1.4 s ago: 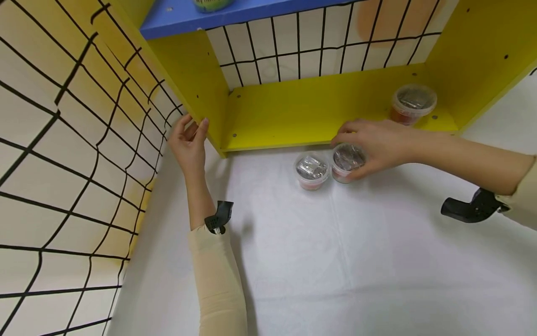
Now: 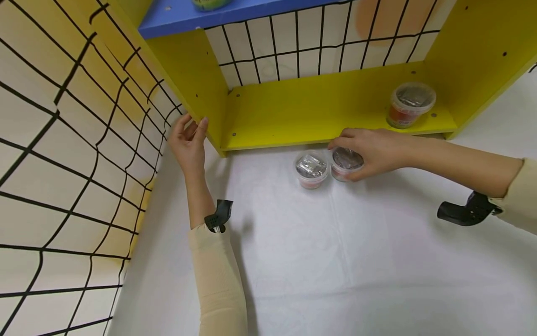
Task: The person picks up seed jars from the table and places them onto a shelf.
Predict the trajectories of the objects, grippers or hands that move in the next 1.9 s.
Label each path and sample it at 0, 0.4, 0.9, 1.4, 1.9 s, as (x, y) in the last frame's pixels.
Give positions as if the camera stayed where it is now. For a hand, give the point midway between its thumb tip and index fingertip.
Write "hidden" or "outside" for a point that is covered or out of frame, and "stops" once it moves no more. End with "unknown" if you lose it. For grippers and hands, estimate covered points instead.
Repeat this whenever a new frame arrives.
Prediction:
medium clear seed jar with red label: (347, 162) (346, 162) (350, 159) (354, 147) hidden
right hand: (340, 165) (339, 165) (342, 162) (346, 149) unknown

